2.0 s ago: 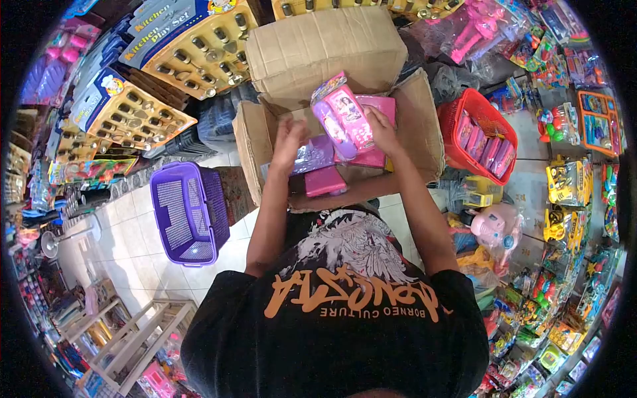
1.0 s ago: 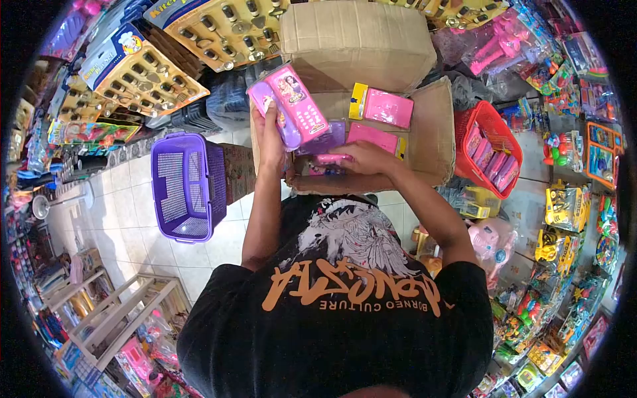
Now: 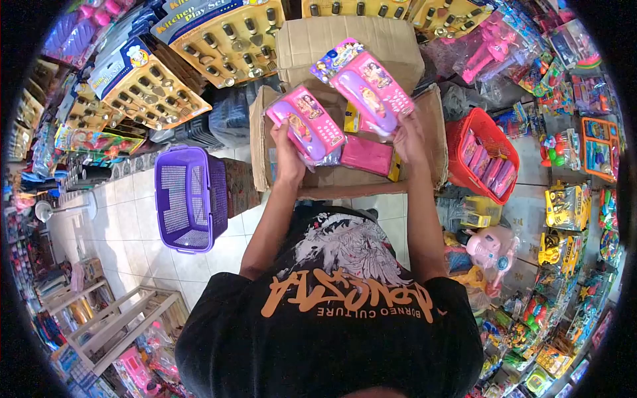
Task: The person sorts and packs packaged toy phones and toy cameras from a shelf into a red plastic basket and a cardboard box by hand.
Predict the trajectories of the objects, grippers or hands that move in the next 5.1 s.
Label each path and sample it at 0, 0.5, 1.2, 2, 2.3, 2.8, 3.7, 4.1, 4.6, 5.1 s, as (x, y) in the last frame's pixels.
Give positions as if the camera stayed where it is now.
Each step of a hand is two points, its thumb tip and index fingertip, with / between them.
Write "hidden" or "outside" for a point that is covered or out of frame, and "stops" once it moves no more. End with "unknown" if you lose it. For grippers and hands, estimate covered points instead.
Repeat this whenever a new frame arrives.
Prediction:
pink packaged toy phone: (370, 92) (331, 121) (298, 132) (306, 126) (347, 119) (471, 174) (482, 216) hidden hidden hidden
pink packaged toy phone: (366, 155) (366, 155) (362, 158) (376, 133) (428, 127) (497, 189) (491, 228) (511, 184) (489, 166) (493, 166)
left hand: (285, 121)/(286, 120) (316, 128)/(300, 115) (271, 139)/(275, 129) (266, 133)/(283, 117) (317, 113)/(325, 111) (480, 169)/(476, 153) (485, 218)/(482, 195) (511, 164)/(500, 161) (488, 156)/(477, 154) (497, 164)/(483, 147)
right hand: (402, 113)/(400, 103) (364, 138)/(364, 128) (361, 178)/(355, 139) (385, 129)/(376, 123) (453, 127)/(435, 118) (514, 198)/(502, 179) (498, 241)/(492, 228) (520, 197)/(510, 186) (504, 170)/(496, 171) (505, 181)/(512, 183)

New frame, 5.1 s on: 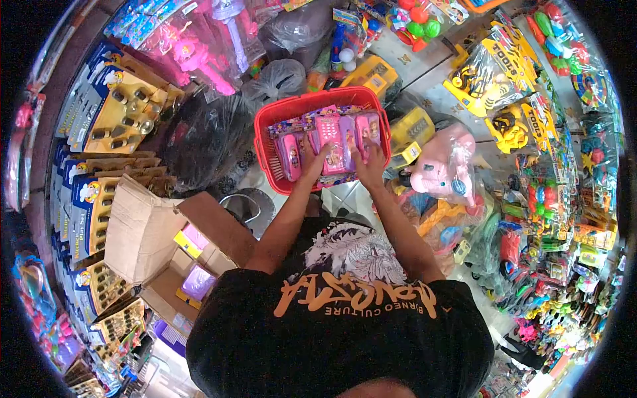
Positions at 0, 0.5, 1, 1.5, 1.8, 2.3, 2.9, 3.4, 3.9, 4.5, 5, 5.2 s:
purple packaged toy phone: (198, 284) (198, 284) (198, 284) (198, 284) (198, 284) (198, 284) (198, 284) (200, 282) (189, 284) (176, 305) stops
left hand: (330, 144)/(307, 134) (323, 147)/(302, 135) (325, 204)/(320, 199) (325, 273)/(323, 271) (305, 289)/(299, 283) (276, 289)/(276, 289) (174, 317)/(176, 314) (182, 308)/(181, 304) (179, 308)/(180, 302) (164, 312)/(165, 303) (167, 326)/(166, 313) (169, 329)/(167, 317)
right hand: (359, 149)/(373, 138) (361, 157)/(374, 143) (366, 239)/(365, 225) (351, 283)/(345, 276) (343, 280)/(339, 275) (323, 275)/(325, 268) (182, 312)/(182, 300) (209, 276)/(195, 259) (181, 283)/(179, 275) (187, 322)/(171, 314) (216, 241)/(194, 221) (213, 240)/(190, 225)

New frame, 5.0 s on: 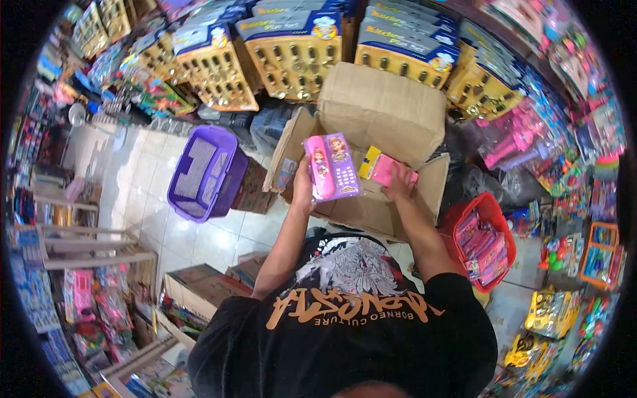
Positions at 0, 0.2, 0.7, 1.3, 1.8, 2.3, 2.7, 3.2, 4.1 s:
purple packaged toy phone: (331, 166) (327, 167) (319, 168) (357, 178) (431, 229) (438, 284) hidden hidden hidden
pink packaged toy phone: (393, 173) (392, 172) (374, 167) (412, 201) (449, 263) (449, 307) (477, 253) (474, 232) (477, 233)
left hand: (307, 154)/(323, 152) (306, 158)/(314, 153) (296, 162)/(307, 157) (336, 162)/(346, 163) (444, 252)/(446, 235) (447, 303)/(446, 285) (476, 245)/(473, 231) (478, 226)/(472, 212) (479, 216)/(474, 209)
right hand: (381, 191)/(394, 164) (383, 188)/(394, 162) (380, 175)/(377, 161) (439, 210)/(435, 202) (466, 274)/(461, 260) (457, 316)/(453, 310) (481, 267)/(484, 261) (483, 259)/(500, 259) (501, 269)/(510, 272)

